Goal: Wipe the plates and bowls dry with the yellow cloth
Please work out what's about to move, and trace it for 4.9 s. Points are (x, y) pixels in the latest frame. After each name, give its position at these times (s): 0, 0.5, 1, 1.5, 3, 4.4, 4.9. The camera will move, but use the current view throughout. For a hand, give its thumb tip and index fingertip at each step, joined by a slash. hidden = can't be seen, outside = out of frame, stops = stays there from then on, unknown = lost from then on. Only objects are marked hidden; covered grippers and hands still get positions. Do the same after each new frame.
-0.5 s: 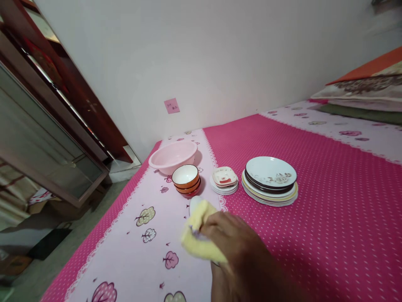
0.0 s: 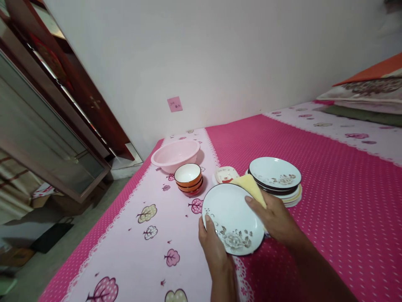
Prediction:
white floral plate with dark rim: (233, 219) (236, 225) (230, 223) (241, 226) (226, 220) (231, 224) (231, 224)
yellow cloth: (251, 190) (251, 193) (255, 194) (231, 208) (264, 213) (263, 216) (263, 217)
left hand: (208, 213)/(210, 209) (204, 211)/(220, 203) (200, 213)/(213, 207) (211, 213)/(219, 206) (196, 215)/(208, 207) (203, 213)/(216, 206) (202, 213)/(215, 205)
right hand: (246, 194)/(239, 187) (245, 197)/(238, 190) (259, 194)/(251, 185) (230, 222)/(214, 211) (266, 204)/(258, 196) (261, 206)/(254, 196) (262, 208)/(254, 202)

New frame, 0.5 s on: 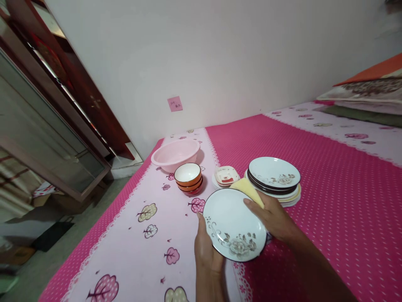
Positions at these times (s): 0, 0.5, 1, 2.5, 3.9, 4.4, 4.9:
white floral plate with dark rim: (234, 224) (229, 222) (239, 225) (225, 220) (230, 223) stops
yellow cloth: (249, 192) (253, 194) (228, 207) (262, 213) (262, 215) stops
left hand: (203, 210)/(218, 202) (199, 212)/(212, 206) (210, 212)/(218, 205) (195, 214)/(207, 206) (202, 212)/(215, 205) stops
right hand: (243, 197)/(237, 190) (257, 194)/(249, 184) (229, 221)/(213, 210) (264, 203)/(256, 195) (259, 205)/(252, 195) (261, 207)/(252, 201) (261, 207)/(253, 200)

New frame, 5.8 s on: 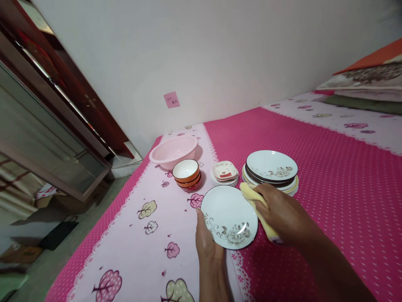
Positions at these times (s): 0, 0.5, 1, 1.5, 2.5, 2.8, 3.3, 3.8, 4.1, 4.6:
white floral plate with dark rim: (229, 217) (229, 217) (231, 218) (223, 219) (227, 209) (246, 188) (276, 168) (272, 166) (269, 164) (269, 164)
yellow cloth: (259, 209) (260, 209) (256, 207) (250, 225) (288, 229) stops
left hand: (201, 206)/(213, 199) (202, 207)/(215, 200) (204, 207)/(215, 201) (205, 209)/(215, 207) (203, 205)/(212, 198) (208, 204)/(215, 195) (217, 208)/(220, 202) (219, 211)/(222, 205) stops
right hand: (258, 200)/(249, 193) (258, 199)/(250, 195) (259, 203)/(247, 195) (244, 225)/(231, 220) (246, 197)/(252, 205) (271, 181)/(270, 185) (301, 169)/(298, 174) (296, 165)/(296, 171) (294, 170)/(301, 166) (295, 171)/(299, 168)

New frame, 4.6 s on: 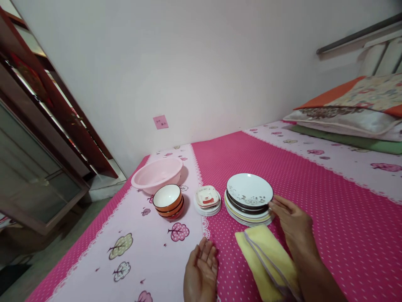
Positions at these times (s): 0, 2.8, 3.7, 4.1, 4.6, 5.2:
right hand: (269, 201)/(273, 196) (260, 280)/(250, 251) (267, 283)/(258, 259) stops

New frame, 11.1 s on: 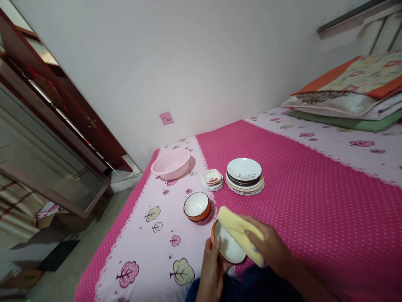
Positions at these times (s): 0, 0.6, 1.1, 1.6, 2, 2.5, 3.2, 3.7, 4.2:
yellow cloth: (241, 234) (232, 240) (236, 244) (234, 258) (241, 278) (239, 280) (239, 292) outside outside
orange bowl with white inside: (229, 242) (231, 239) (232, 236) (229, 247) (228, 253) (230, 261) (235, 277) (232, 286) (235, 298)
right hand: (247, 229)/(237, 216) (233, 261)/(218, 254) (232, 255)/(226, 254) (238, 278)/(220, 272) (240, 288)/(227, 283) outside/(222, 291) outside outside outside

